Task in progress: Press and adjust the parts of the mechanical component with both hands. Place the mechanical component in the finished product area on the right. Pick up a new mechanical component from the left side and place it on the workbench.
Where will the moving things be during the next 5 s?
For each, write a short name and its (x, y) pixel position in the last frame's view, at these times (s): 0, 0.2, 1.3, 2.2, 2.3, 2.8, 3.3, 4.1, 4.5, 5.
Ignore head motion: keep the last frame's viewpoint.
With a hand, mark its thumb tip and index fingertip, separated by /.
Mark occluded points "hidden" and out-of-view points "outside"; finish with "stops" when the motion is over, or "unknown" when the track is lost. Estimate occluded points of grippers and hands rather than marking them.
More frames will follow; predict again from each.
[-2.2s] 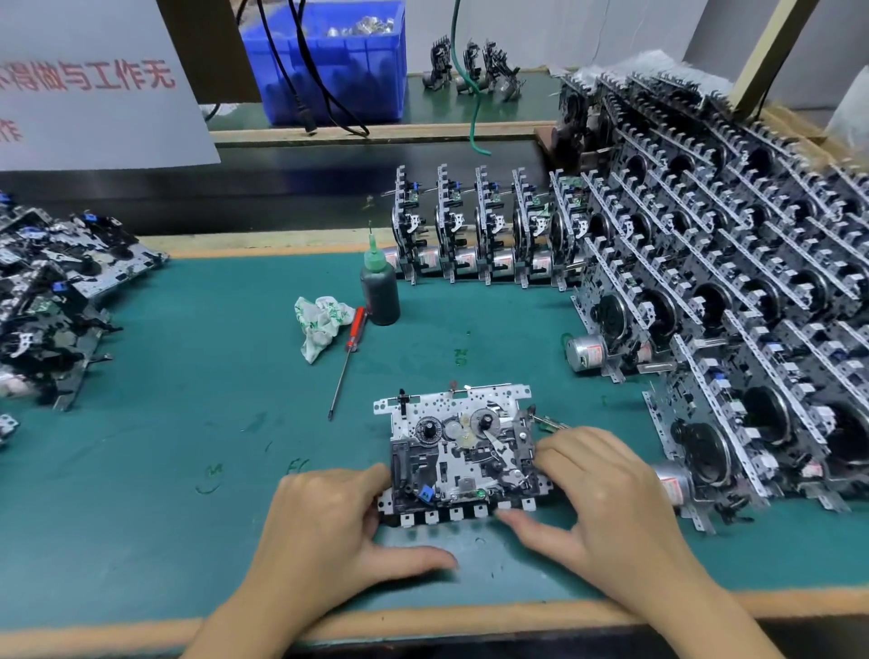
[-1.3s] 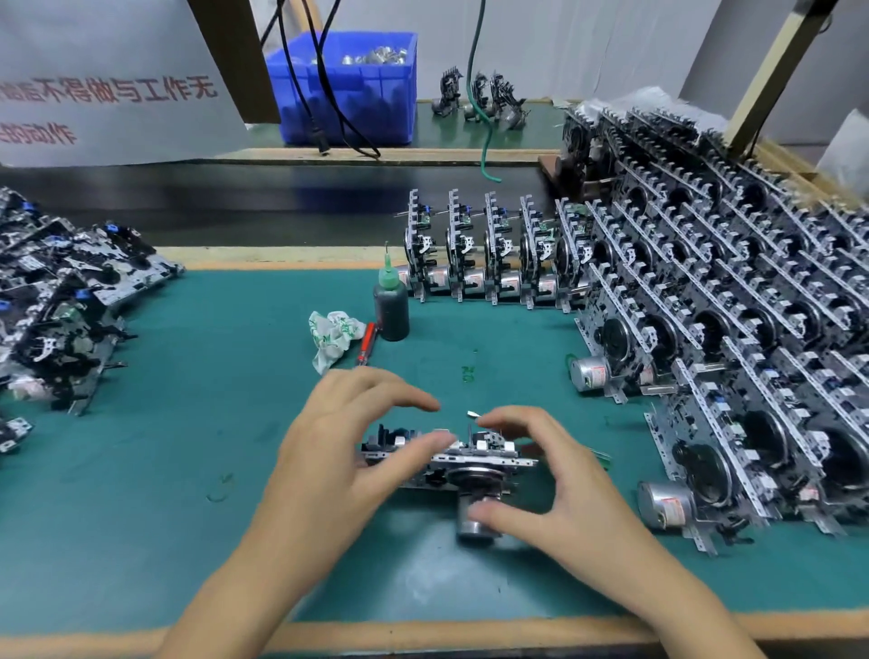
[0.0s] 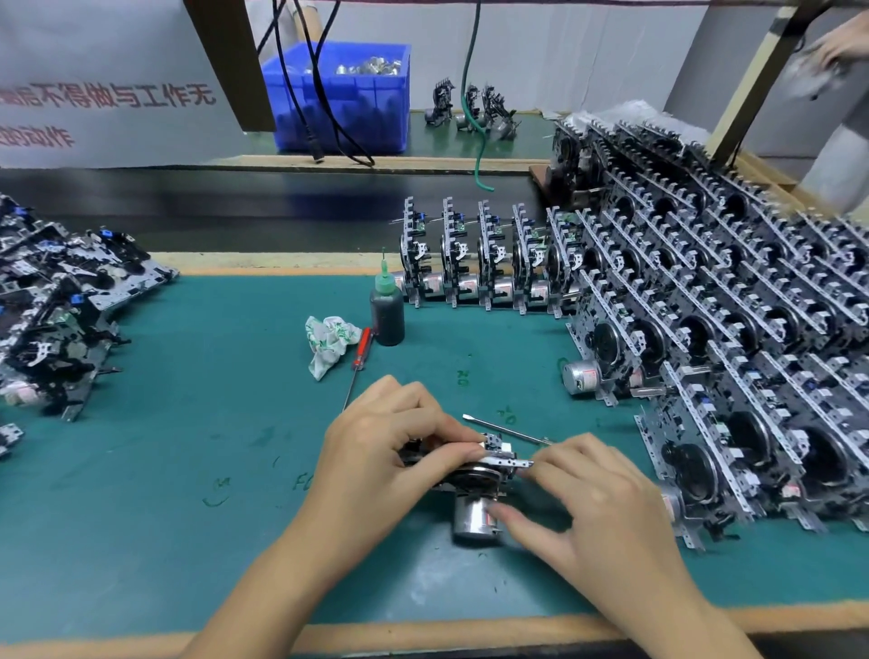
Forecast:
metal cassette mechanism with motor: (455, 473) (454, 474) (551, 356) (549, 346) stops
metal cassette mechanism with motor: (57, 353) (57, 353) (57, 353) (57, 353) (57, 353) (38, 366) (181, 374) (464, 471) (470, 473) (477, 475)
left hand: (484, 440)/(486, 439) (480, 448)/(484, 437) (541, 384)/(573, 294) (236, 407)/(235, 350) (139, 429)/(113, 344) (29, 341)/(12, 320) (153, 360)/(173, 341) (443, 544)/(424, 388) (450, 559)/(429, 388) (459, 570)/(451, 419)
right hand: (495, 499)/(526, 488) (490, 476)/(510, 448) (567, 305)/(581, 313) (184, 371)/(201, 368) (123, 391)/(134, 384) (34, 318)/(10, 299) (209, 369)/(192, 337) (504, 474)/(505, 447) (508, 465)/(505, 433) (553, 435)/(534, 415)

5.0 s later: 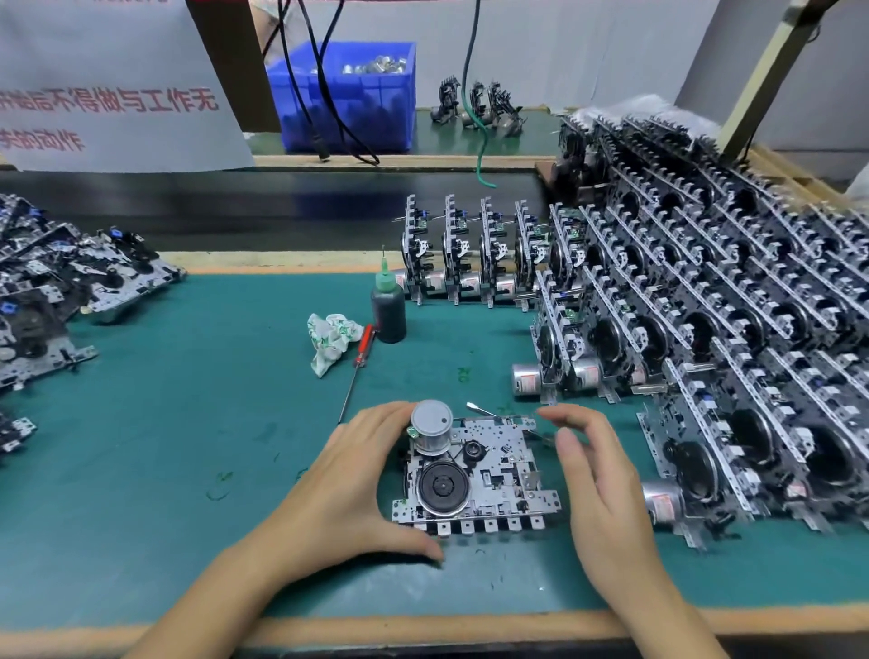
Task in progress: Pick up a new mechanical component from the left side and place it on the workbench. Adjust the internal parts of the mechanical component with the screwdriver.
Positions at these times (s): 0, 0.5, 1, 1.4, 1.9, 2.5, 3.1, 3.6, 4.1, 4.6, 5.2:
metal cassette mechanism with motor: (474, 472) (466, 478) (434, 417) (402, 413) (408, 425) (412, 430) stops
green-handled screwdriver: (535, 433) (535, 433) (535, 433) (521, 423) (518, 456) (515, 481) (517, 486) (516, 483) (522, 484) (522, 475) (497, 408)
left hand: (455, 565)/(448, 415) (447, 551)/(457, 412) (398, 352)/(501, 405) (337, 333)/(447, 370) (361, 350)/(453, 389) (379, 359)/(457, 400) (368, 358)/(455, 400) (372, 363)/(454, 400) (379, 364)/(452, 398) stops
right hand: (551, 432)/(531, 412) (479, 547)/(464, 393) (461, 446)/(375, 451) (493, 402)/(499, 406) (473, 408)/(484, 446) (450, 434)/(473, 482) (443, 435)/(472, 489) (446, 435)/(474, 489) (451, 431)/(495, 485) (448, 415)/(489, 487) (435, 443)/(445, 429)

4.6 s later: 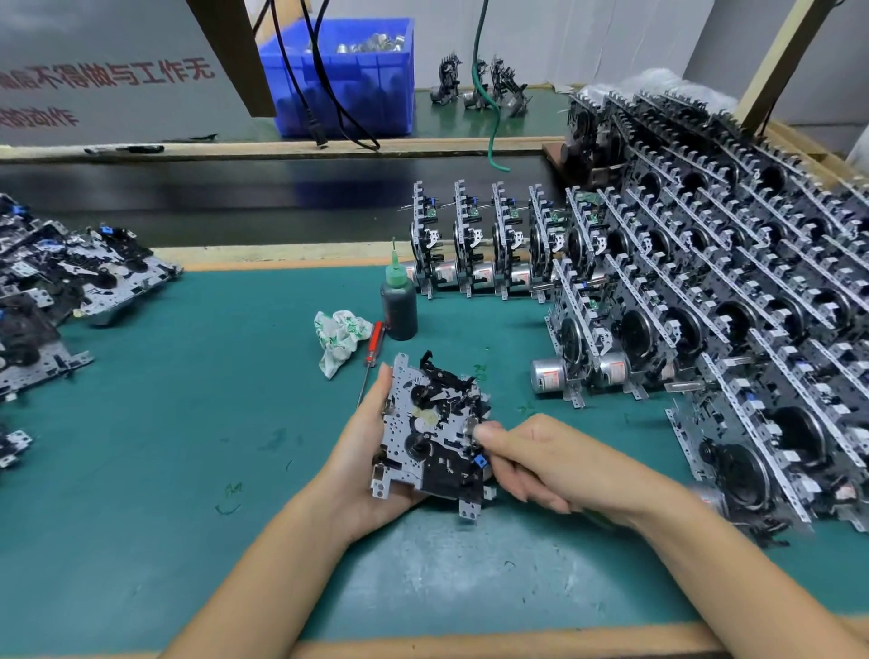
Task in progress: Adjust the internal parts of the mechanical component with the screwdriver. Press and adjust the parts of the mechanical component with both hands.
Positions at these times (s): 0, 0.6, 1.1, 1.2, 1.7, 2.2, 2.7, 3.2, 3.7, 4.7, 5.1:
metal cassette mechanism with motor: (433, 435) (431, 439) (431, 440) (431, 440) (431, 445) (442, 462) (472, 474) (474, 460) (483, 452) (484, 461) (482, 461)
green-handled screwdriver: (554, 486) (524, 413) (526, 412) (526, 412) (541, 433) (551, 437) stops
left hand: (392, 364)/(465, 396) (395, 364)/(468, 395) (399, 363)/(470, 398) (400, 364)/(469, 396) (404, 365)/(473, 406) (448, 376)/(494, 431) (416, 392)/(382, 468) (492, 527)/(396, 524) (480, 527)/(388, 523) (490, 550)/(390, 529) (467, 547)/(394, 530)
right hand: (469, 420)/(516, 497) (455, 450)/(466, 435) (476, 451)/(510, 453) (478, 449)/(511, 453) (485, 445)/(475, 437) (524, 488)/(525, 402) (519, 527)/(548, 469) (512, 494)/(563, 480) (514, 496)/(568, 480) (512, 513)/(568, 482) (527, 501)/(568, 480)

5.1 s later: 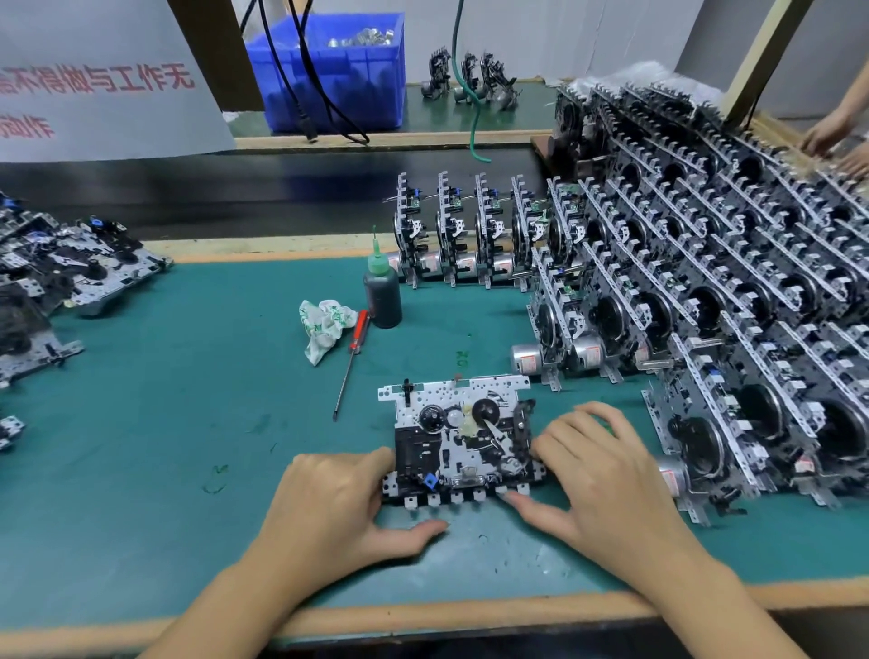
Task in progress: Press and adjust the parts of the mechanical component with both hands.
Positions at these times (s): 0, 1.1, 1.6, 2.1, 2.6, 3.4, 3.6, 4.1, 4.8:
metal cassette mechanism with motor: (460, 440) (461, 443) (457, 448) (442, 463) (441, 487) stops
left hand: (443, 521)/(373, 505) (464, 529)/(371, 508) (457, 496)/(371, 517) (396, 399)/(330, 463) (401, 422)/(383, 425) (474, 457)/(480, 453) (474, 457)/(480, 456) (472, 462)/(479, 454) (448, 469)/(440, 461)
right hand: (504, 478)/(544, 459) (495, 485)/(545, 469) (496, 480)/(541, 470) (491, 422)/(524, 480) (470, 508)/(484, 429) (451, 515)/(453, 454) (485, 504)/(491, 433) (483, 501)/(492, 453) (391, 301)/(415, 267)

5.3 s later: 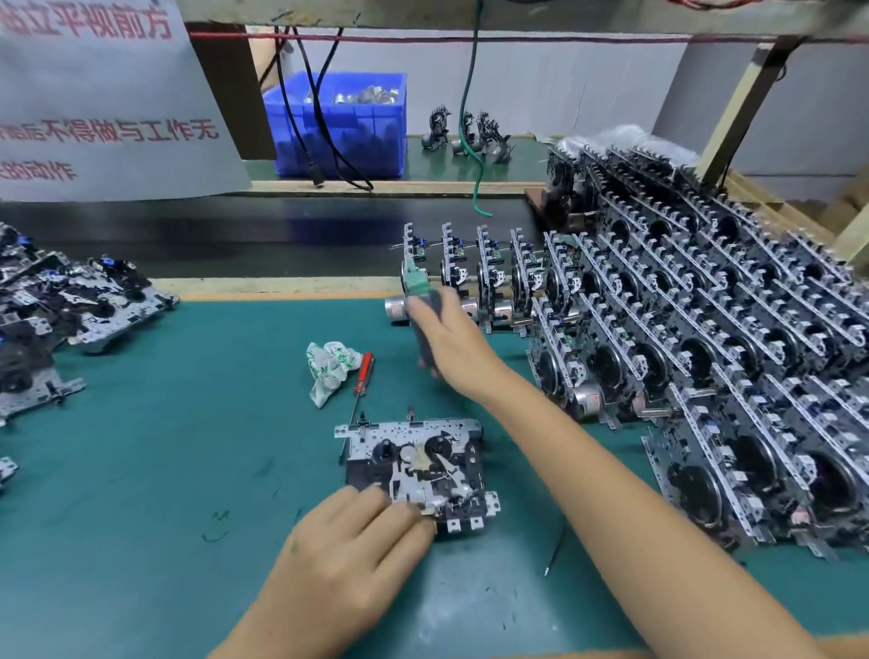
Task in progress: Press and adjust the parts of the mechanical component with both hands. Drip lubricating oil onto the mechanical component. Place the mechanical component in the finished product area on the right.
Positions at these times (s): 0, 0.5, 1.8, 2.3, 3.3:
metal cassette mechanism with motor: (418, 473) (416, 476) (421, 470) (418, 458) (508, 371)
dark oil bottle with green nozzle: (426, 323) (548, 418) (427, 361) (406, 345) hidden
left hand: (420, 497)/(410, 517) (418, 508)/(427, 515) (414, 477)/(411, 474) (414, 441)/(414, 424) (504, 326)/(513, 328)
right hand: (404, 300)/(413, 302) (551, 380)/(538, 394) (405, 373)/(422, 331) (385, 360)/(404, 317) (507, 321)/(522, 334)

